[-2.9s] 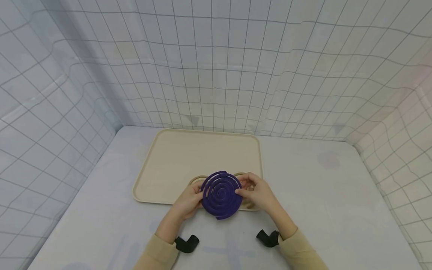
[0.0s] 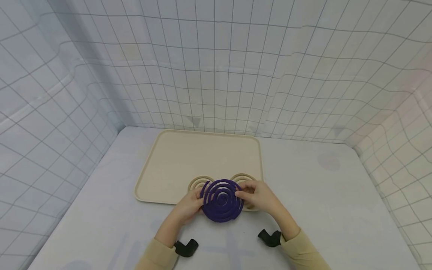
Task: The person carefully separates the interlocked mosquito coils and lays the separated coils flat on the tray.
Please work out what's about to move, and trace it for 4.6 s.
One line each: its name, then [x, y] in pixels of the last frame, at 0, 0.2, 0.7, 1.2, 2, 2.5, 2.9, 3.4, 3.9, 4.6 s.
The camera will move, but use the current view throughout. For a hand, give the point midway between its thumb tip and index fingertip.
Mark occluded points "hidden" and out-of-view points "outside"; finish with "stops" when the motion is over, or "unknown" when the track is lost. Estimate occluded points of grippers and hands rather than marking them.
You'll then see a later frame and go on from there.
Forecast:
purple spiral mosquito coil: [221, 201] [220, 199] [218, 190] [216, 190] [209, 176] [211, 167] [215, 162] stops
purple spiral mosquito coil: [223, 200] [223, 197] [221, 189] [224, 188] [234, 173] [241, 164] [243, 160] stops
left hand: [209, 194] [209, 192] [206, 185] [203, 186] [194, 175] [196, 168] [199, 161] [196, 159] [194, 161] [200, 155]
right hand: [229, 193] [228, 191] [229, 191] [231, 190] [239, 178] [245, 169] [247, 165] stops

